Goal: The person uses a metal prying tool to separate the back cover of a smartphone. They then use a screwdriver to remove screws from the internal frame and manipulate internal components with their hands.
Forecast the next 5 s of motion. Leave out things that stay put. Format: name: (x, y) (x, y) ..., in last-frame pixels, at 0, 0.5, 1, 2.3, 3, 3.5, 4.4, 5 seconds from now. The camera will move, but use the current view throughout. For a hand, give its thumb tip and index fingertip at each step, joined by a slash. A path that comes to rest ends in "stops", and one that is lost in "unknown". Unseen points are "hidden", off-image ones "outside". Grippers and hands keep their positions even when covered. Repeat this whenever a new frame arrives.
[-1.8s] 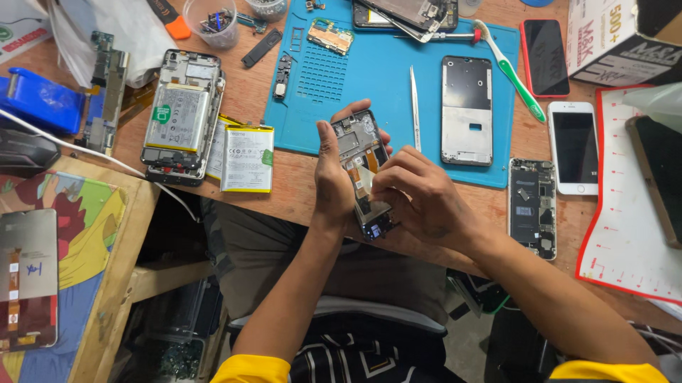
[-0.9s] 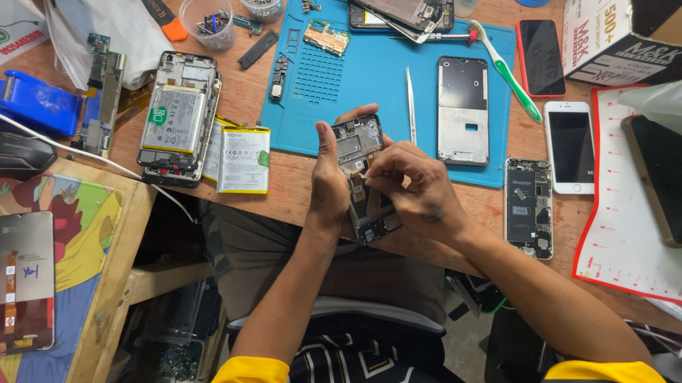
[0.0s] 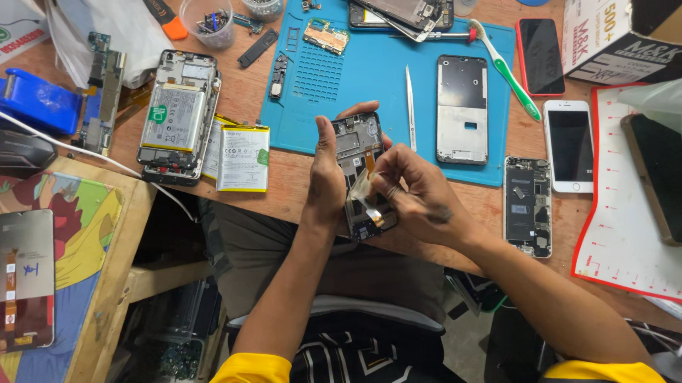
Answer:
opened smartphone chassis with orange flex cables: (363, 176) (358, 176) (355, 169) (355, 176) (375, 165) (370, 174) (366, 174) (364, 174)
translucent plastic film: (364, 190) (373, 202) (363, 202) (444, 153) (511, 333) hidden hidden hidden
left hand: (314, 119)/(375, 106) (311, 116)/(370, 106) (299, 116)/(358, 98) (299, 124)/(362, 99) (331, 120)/(390, 102) (318, 126)/(376, 106) (317, 125)/(369, 104) (317, 126)/(367, 104)
right hand: (375, 179)/(378, 180) (393, 180)/(395, 189) (366, 228)/(352, 190) (441, 150)/(459, 119) (499, 313)/(499, 310) (503, 269)/(512, 260) (437, 270)/(441, 249) (415, 235)/(415, 208)

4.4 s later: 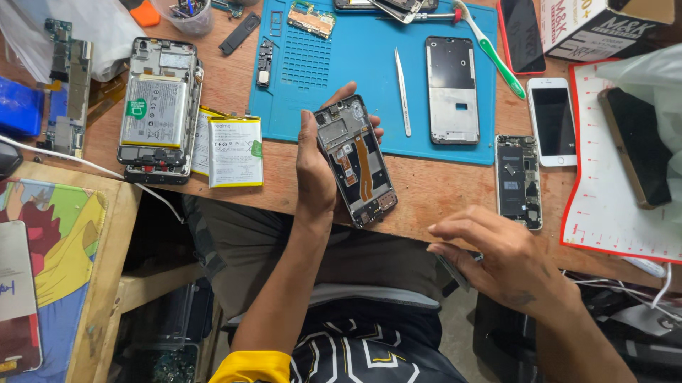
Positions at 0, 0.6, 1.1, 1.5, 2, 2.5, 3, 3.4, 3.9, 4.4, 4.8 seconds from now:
opened smartphone chassis with orange flex cables: (355, 162) (354, 162) (346, 153) (337, 151) (332, 148) (346, 126) (344, 126) (338, 121) (338, 113) (341, 108) (341, 108)
red-capped precision screwdriver: (437, 17) (437, 17) (437, 17) (437, 17) (437, 17) (437, 17) (437, 17) (437, 17) (441, 15) (448, 15) (410, 86)
left hand: (302, 112)/(354, 88) (302, 114)/(352, 88) (282, 115)/(333, 81) (292, 127)/(316, 90) (331, 128)/(289, 89) (348, 148)/(312, 91) (357, 191)/(344, 141) (347, 177)/(351, 153) (346, 169)/(343, 135) (344, 170)/(336, 135) (351, 169)/(337, 134)
right hand: (435, 253)/(438, 231) (410, 220)/(409, 192) (367, 234)/(389, 177) (347, 224)/(375, 161) (403, 159)/(420, 125) (399, 106)/(403, 88) (421, 94)/(426, 74) (532, 47)/(539, 28) (458, 15)/(455, 10) (466, 21)/(476, 13) (423, 86)/(430, 65)

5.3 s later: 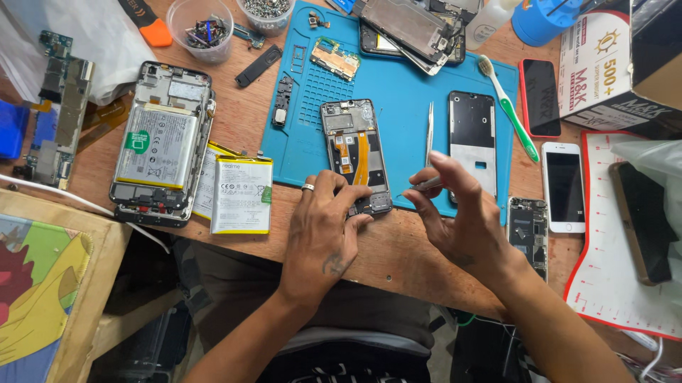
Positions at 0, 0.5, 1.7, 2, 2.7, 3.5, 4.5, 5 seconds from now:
red-capped precision screwdriver: (428, 185) (433, 188) (408, 204) (448, 194) (439, 189) (422, 194) stops
left hand: (367, 220)/(366, 195) (374, 220)/(374, 194) (374, 218)/(368, 189) (374, 222)/(369, 192) (373, 223)/(366, 185) (372, 222)/(366, 191) (391, 222)/(381, 182) (390, 218)/(384, 188)
right hand: (409, 197)/(435, 159) (414, 198)/(452, 164) (396, 203)/(390, 179) (417, 200)/(419, 183) (417, 198)/(450, 166) (403, 202)/(426, 171) (406, 200)/(431, 167) (409, 208)/(429, 180)

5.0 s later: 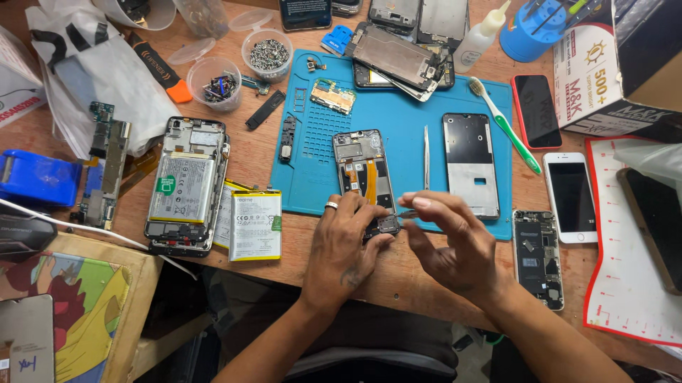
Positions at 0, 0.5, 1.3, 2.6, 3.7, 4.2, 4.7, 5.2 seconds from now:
red-capped precision screwdriver: (413, 214) (414, 215) (414, 212) (426, 203) (415, 205) (431, 205) (441, 207) (442, 208)
left hand: (391, 240)/(383, 212) (390, 239)/(383, 213) (389, 239)/(382, 213) (389, 234)/(379, 212) (387, 234)/(379, 214) (391, 228)/(384, 219) (311, 143)/(311, 142) (248, 41)/(255, 19)
right hand: (404, 230)/(415, 203) (406, 223)/(417, 200) (409, 222)/(421, 195) (413, 215)/(439, 181) (410, 216)/(430, 181) (421, 217)/(451, 181) (433, 216)/(472, 185) (431, 220)/(465, 188)

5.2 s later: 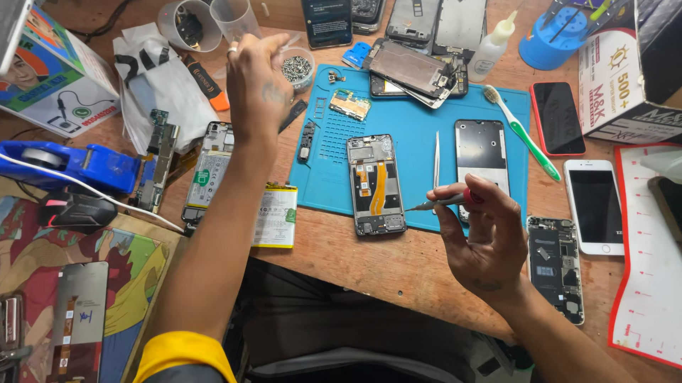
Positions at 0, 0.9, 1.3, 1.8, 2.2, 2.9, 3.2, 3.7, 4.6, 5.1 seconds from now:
red-capped precision screwdriver: (447, 201) (424, 208) (414, 216) (414, 217) (413, 217) (414, 216) (415, 215) (424, 205) (435, 205) (424, 208)
left hand: (282, 54)/(288, 36) (395, 235)/(395, 209) (396, 231)/(393, 207) stops
right hand: (438, 214)/(465, 181) (415, 219)/(432, 183) (407, 226)/(417, 197) (411, 229)/(419, 200) (410, 228)/(412, 202) (415, 225)/(420, 202) (411, 227)/(419, 201) (423, 216)/(433, 181) (428, 215)/(447, 178) (420, 218)/(432, 185)

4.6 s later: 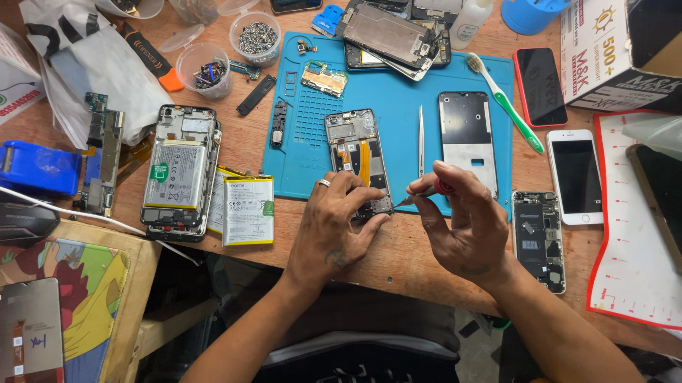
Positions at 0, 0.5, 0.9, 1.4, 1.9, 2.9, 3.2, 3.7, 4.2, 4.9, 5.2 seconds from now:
red-capped precision screwdriver: (424, 195) (413, 199) (412, 201) (408, 202) (402, 206) (441, 189) (432, 193) (431, 191) (408, 207) (393, 205) (387, 203)
left hand: (385, 221)/(380, 194) (385, 221)/(378, 198) (385, 221)/(377, 199) (385, 221)/(377, 201) (384, 222)/(380, 205) (334, 154)/(327, 153) (246, 15)/(243, 14) (281, 84)/(284, 73) (373, 227)/(366, 202) stops
right hand: (416, 204)/(437, 166) (408, 208)/(421, 174) (406, 209)/(417, 180) (402, 212)/(415, 185) (398, 216)/(405, 186) (428, 201)/(464, 164) (420, 204)/(448, 167) (420, 201)/(448, 165) (402, 217)/(423, 183) (389, 215)/(401, 186) (379, 209)/(393, 180)

